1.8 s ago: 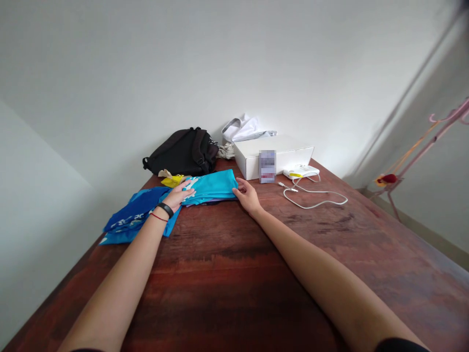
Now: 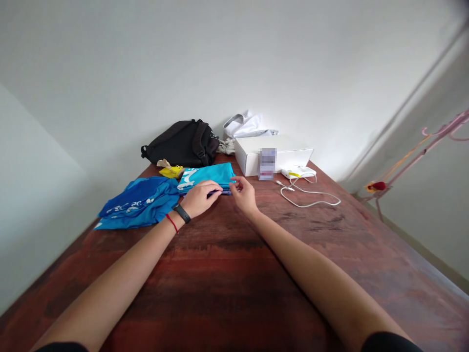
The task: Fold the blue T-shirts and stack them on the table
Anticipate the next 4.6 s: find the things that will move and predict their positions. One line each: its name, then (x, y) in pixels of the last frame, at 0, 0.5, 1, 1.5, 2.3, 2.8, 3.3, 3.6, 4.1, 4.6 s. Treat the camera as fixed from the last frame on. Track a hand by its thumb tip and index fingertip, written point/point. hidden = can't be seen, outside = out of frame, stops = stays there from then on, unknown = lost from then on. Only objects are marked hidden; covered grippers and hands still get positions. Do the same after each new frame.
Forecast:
blue Yantai Marathon T-shirt: (133, 198) (133, 198) (133, 198) (133, 198) (133, 198) (133, 198) (133, 198) (133, 198) (134, 197) (151, 202)
left hand: (221, 193)/(225, 192) (221, 205)/(225, 201) (222, 205)/(226, 202) (222, 204)/(225, 204) (206, 190)/(207, 192) unknown
right hand: (230, 185)/(229, 182) (224, 201)/(219, 191) (223, 201)/(218, 194) (224, 201)/(218, 195) (221, 200)/(215, 198) (219, 202)/(214, 202) stops

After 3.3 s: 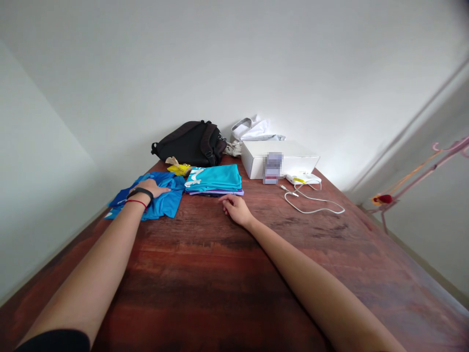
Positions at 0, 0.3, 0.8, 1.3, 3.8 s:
blue Yantai Marathon T-shirt: (136, 194) (136, 194) (145, 190) (161, 196) (223, 222)
left hand: (174, 188)/(158, 188) (172, 180)/(155, 187) (158, 173)/(154, 179) (176, 170)/(168, 186) (223, 182)/(218, 185)
right hand: (224, 201)/(218, 202) (225, 202)/(219, 202) (224, 202)/(218, 203) (224, 202)/(218, 203) (231, 187)/(221, 191)

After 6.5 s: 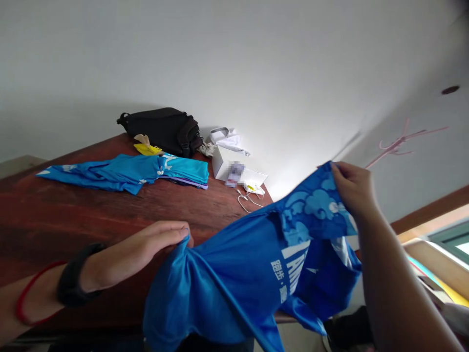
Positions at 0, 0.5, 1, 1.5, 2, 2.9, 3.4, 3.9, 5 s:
blue Yantai Marathon T-shirt: (253, 269) (197, 276) (200, 270) (200, 268) (199, 272) stops
left hand: (190, 233)/(193, 244) (111, 244)/(115, 243) (201, 245)/(211, 235) (190, 199)/(190, 192) (203, 226)/(209, 212) (199, 235)/(205, 219) (198, 234)/(204, 219) (194, 234)/(201, 220) (195, 225)/(198, 226)
right hand: (329, 167)/(318, 173) (214, 188)/(213, 189) (249, 216)/(245, 214) (255, 233)/(250, 230) (254, 232)/(254, 227) (265, 230)/(266, 233) (268, 231)/(268, 234) stops

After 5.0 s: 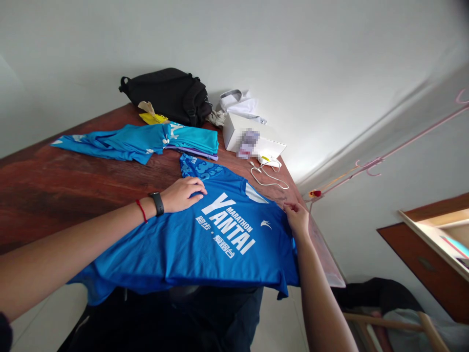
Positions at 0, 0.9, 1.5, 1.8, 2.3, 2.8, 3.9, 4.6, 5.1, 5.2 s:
blue Yantai Marathon T-shirt: (210, 237) (206, 238) (213, 246) (215, 249) (216, 249) (221, 236) (211, 237) stops
left hand: (203, 195)/(207, 196) (181, 186)/(178, 162) (181, 209)/(188, 200) (217, 174)/(217, 167) (207, 168)/(200, 171) (176, 171)/(161, 170) (195, 169)/(186, 167) (216, 193)/(216, 177) (213, 189)/(206, 172) (213, 189)/(207, 173)
right hand: (284, 204)/(284, 205) (279, 205)/(279, 205) (271, 204)/(269, 200) (273, 211)/(274, 205) (273, 209)/(277, 212) (264, 189)/(264, 189) (257, 186)/(259, 187) (225, 192)/(230, 181) (233, 192)/(242, 182) (233, 193)/(241, 183)

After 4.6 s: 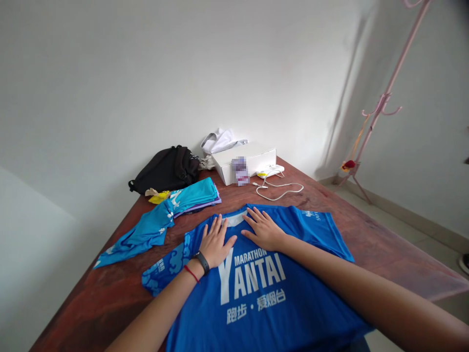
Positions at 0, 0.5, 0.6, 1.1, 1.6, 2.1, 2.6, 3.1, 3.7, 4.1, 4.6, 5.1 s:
left hand: (234, 237)/(227, 219) (229, 234)/(217, 219) (229, 235)/(218, 220) (233, 240)/(229, 223) (232, 239)/(229, 223) (233, 239)/(229, 223) (233, 239)/(229, 223) (233, 241)/(226, 221) (251, 277)/(248, 234) (249, 273)/(243, 233) (239, 251)/(228, 223) (233, 240)/(219, 219)
right hand: (240, 232)/(242, 216) (249, 227)/(254, 210) stops

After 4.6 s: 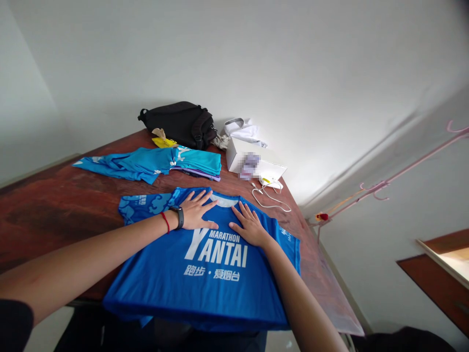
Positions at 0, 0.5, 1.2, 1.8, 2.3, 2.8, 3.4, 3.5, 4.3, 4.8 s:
left hand: (218, 226)/(218, 201) (216, 215)/(211, 193) (214, 210)/(207, 189) (213, 210)/(207, 189) unknown

